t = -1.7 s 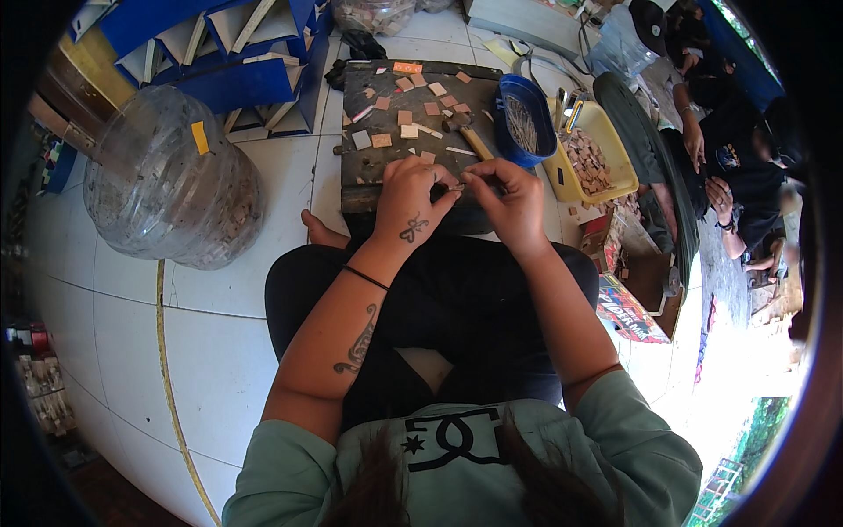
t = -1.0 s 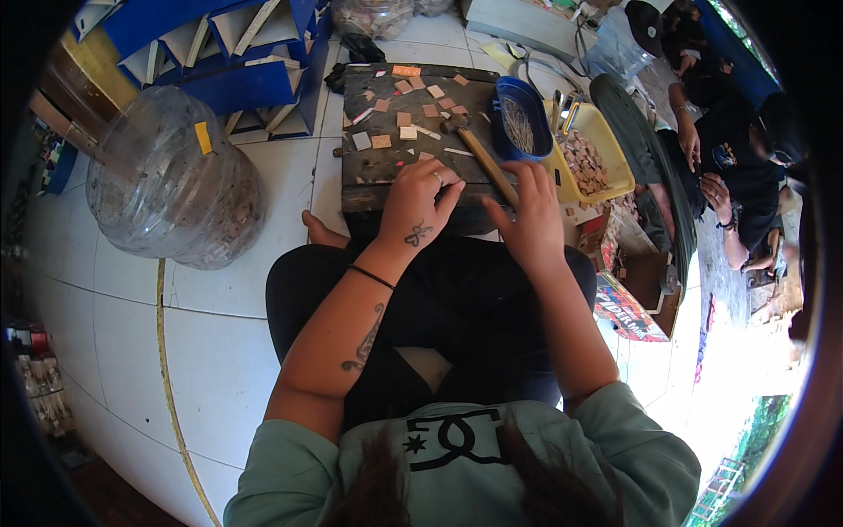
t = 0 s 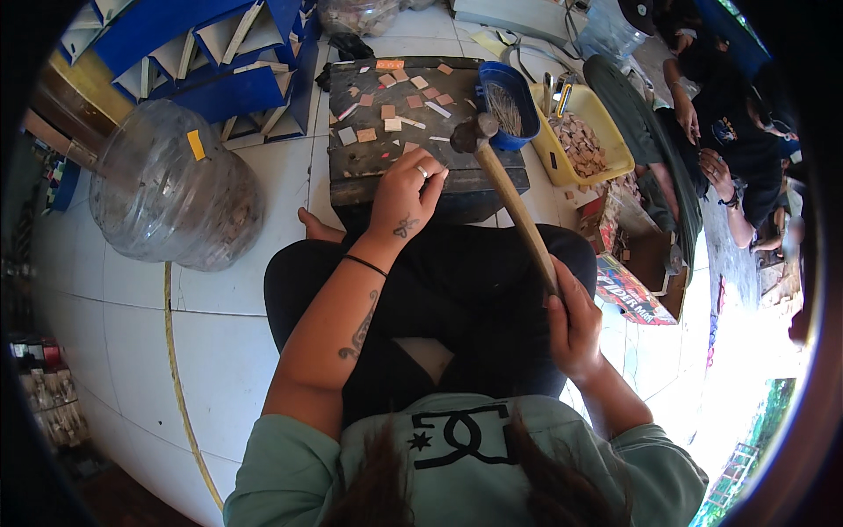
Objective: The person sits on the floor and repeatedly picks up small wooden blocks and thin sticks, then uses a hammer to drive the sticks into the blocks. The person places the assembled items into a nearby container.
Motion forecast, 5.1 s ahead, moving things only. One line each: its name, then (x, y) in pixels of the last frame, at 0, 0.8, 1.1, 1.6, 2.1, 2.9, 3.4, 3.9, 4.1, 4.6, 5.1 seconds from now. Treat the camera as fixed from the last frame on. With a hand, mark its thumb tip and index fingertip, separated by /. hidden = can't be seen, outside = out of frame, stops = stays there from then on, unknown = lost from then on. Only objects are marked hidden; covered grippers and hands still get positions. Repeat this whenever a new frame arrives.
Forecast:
wooden-handled hammer: (518, 211) (489, 170) (469, 141) (469, 141) (469, 141) (502, 160) (511, 184) (519, 183) (516, 186) (516, 177) (481, 167)
small wooden block: (441, 171) (437, 170) (448, 180) (446, 174) (449, 173) (442, 167) (440, 167) (440, 168) (439, 168) (439, 169) (450, 229)
thin stick: hidden (438, 158) (451, 174) (452, 164) (454, 162) hidden hidden hidden hidden hidden (449, 202)
left hand: (442, 172)/(437, 174) (439, 174)/(436, 176) (449, 193)/(443, 191) (447, 175)/(450, 188) (456, 176)/(455, 180) (442, 170)/(438, 171) (440, 171)/(438, 171) (440, 172)/(437, 172) (440, 173)/(437, 171) (438, 172)/(437, 171) (448, 223)/(445, 219)
right hand: (548, 294)/(548, 251) (510, 222)/(514, 188) (456, 180)/(458, 165) (454, 155)/(454, 166) (455, 152)/(461, 163) (517, 220)/(521, 192) (551, 256)/(547, 207) (553, 260)/(548, 211) (553, 259)/(549, 210) (547, 244)/(544, 198) (468, 240)/(476, 213)

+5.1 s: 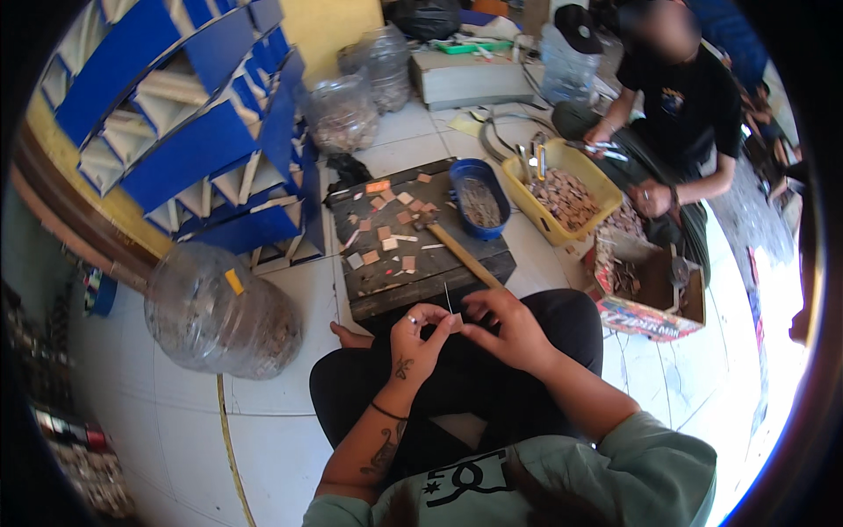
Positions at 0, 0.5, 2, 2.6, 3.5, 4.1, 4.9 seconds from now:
blue tub of thin sticks: (479, 199) (479, 199) (479, 199) (479, 199) (479, 199) (479, 199) (491, 212)
left hand: (450, 316)/(448, 312) (388, 348)/(377, 323) (341, 419)/(330, 367) (170, 485)/(155, 445) (285, 317)/(282, 286) (353, 289)/(334, 283) (350, 291)/(345, 282)
right hand: (467, 327)/(470, 303) (583, 195)/(570, 192) (701, 384)/(715, 364) (633, 311)/(647, 293) (593, 305)/(608, 283) (530, 274)/(532, 256) (497, 270)/(501, 277)

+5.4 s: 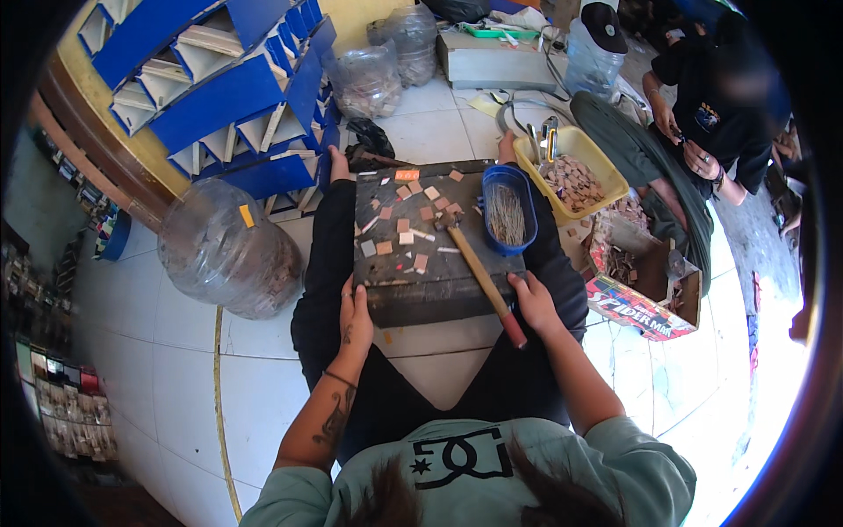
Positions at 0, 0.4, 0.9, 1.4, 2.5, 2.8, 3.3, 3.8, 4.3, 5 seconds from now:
small wooden block: hidden (405, 201) (406, 206) (432, 284) (436, 290) stops
thin stick: hidden hidden hidden (490, 238) (440, 287) (439, 287) (441, 287) (453, 274) (442, 289) (439, 288)
left hand: (358, 284)/(355, 271) (347, 274)/(325, 252) (408, 209)/(403, 195) (432, 291)/(430, 284) (436, 297)/(430, 292) (436, 297)/(431, 292) (436, 298)/(433, 289) (441, 297)/(440, 290) (437, 302)/(433, 294) (437, 302)/(433, 293)
right hand: (512, 275)/(516, 277) (546, 222)/(549, 207) (506, 214)/(512, 213) (496, 234)/(495, 229) (443, 283)/(447, 276) (443, 286)/(444, 279) (446, 285)/(445, 276) (459, 273)/(462, 266) (448, 286)/(446, 277) (445, 287)/(442, 279)

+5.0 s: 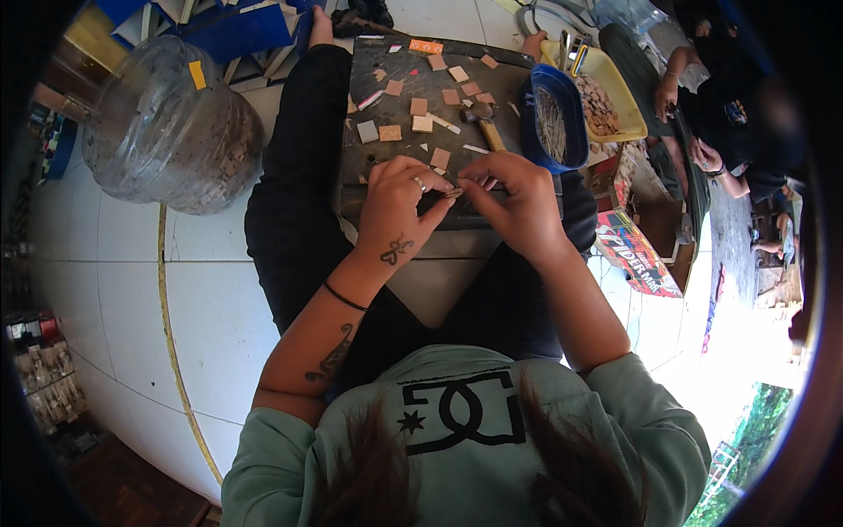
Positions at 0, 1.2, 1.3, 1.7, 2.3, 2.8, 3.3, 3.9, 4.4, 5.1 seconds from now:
wooden-handled hammer: (498, 149) (498, 149) (498, 149) (498, 149) (558, 210) (551, 261) (545, 262) (556, 226) (550, 197) (518, 181)
small wooden block: (453, 192) (452, 193) (453, 192) (464, 189) (457, 181) (456, 179) (456, 179) (457, 180) (447, 138) (443, 139)
left hand: (447, 202)/(445, 190) (450, 198)/(446, 190) (450, 198)/(447, 190) (460, 191)/(457, 191) (457, 185)/(453, 187) (458, 184)/(449, 187) (457, 184)/(449, 189) (459, 184)/(453, 186) (448, 141)/(438, 147) (445, 144)/(436, 147)
right hand: (468, 185)/(467, 174) (466, 190)/(467, 179) (465, 191)/(466, 179) (485, 198)/(504, 163) (566, 268)/(563, 227) (568, 302)/(574, 251) (566, 302)/(573, 255) (568, 285)/(573, 236) (568, 262)/(572, 211) (551, 246)/(549, 189)

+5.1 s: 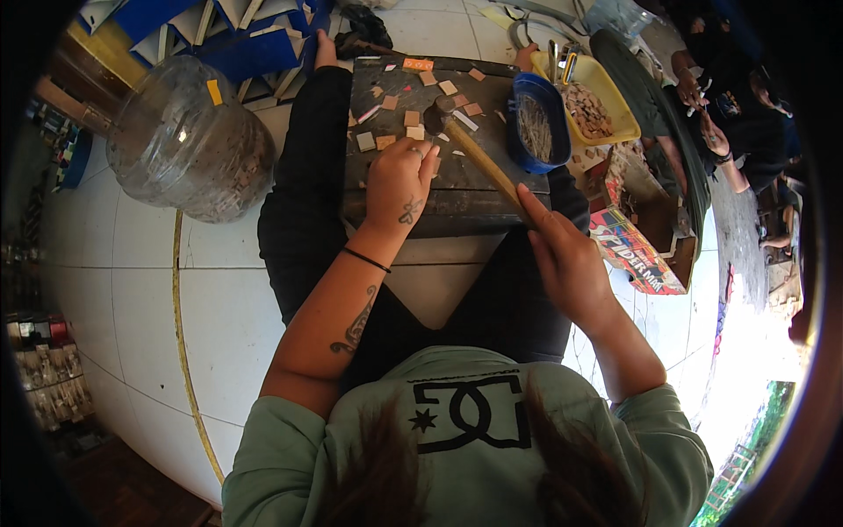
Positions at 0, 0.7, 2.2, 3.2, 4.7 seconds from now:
wooden-handled hammer: (493, 171) (497, 163) (478, 134) stops
small wooden block: hidden hidden (406, 126) (444, 157) (450, 147)
thin stick: hidden hidden hidden (549, 110) (454, 141)
left hand: (437, 150)/(429, 154) (435, 152)/(429, 154) (406, 133)/(403, 120) (442, 164)/(439, 154) (452, 159)/(449, 154)
right hand: (536, 237)/(527, 180) (530, 239)/(522, 184) (537, 141)/(540, 139) (557, 102)/(556, 98) (458, 148)/(464, 133)

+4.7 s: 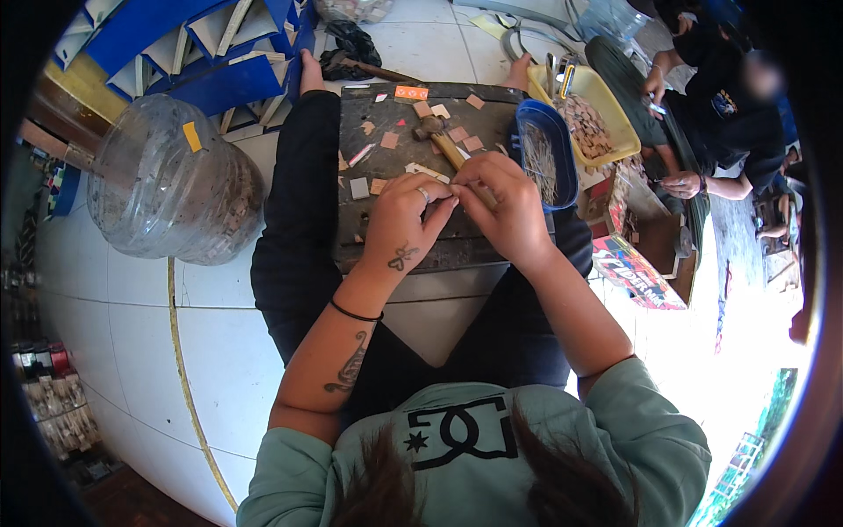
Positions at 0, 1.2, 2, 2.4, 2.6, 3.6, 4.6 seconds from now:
wooden-handled hammer: (462, 167) (524, 227) (519, 233) (527, 222) (530, 221) (542, 223) (530, 228)
right hand: (458, 192)/(465, 177) (567, 305)/(562, 257) (561, 300)/(553, 256) (569, 295)/(565, 250) (568, 297)/(563, 253) (572, 303)/(571, 259) (566, 301)/(562, 255)

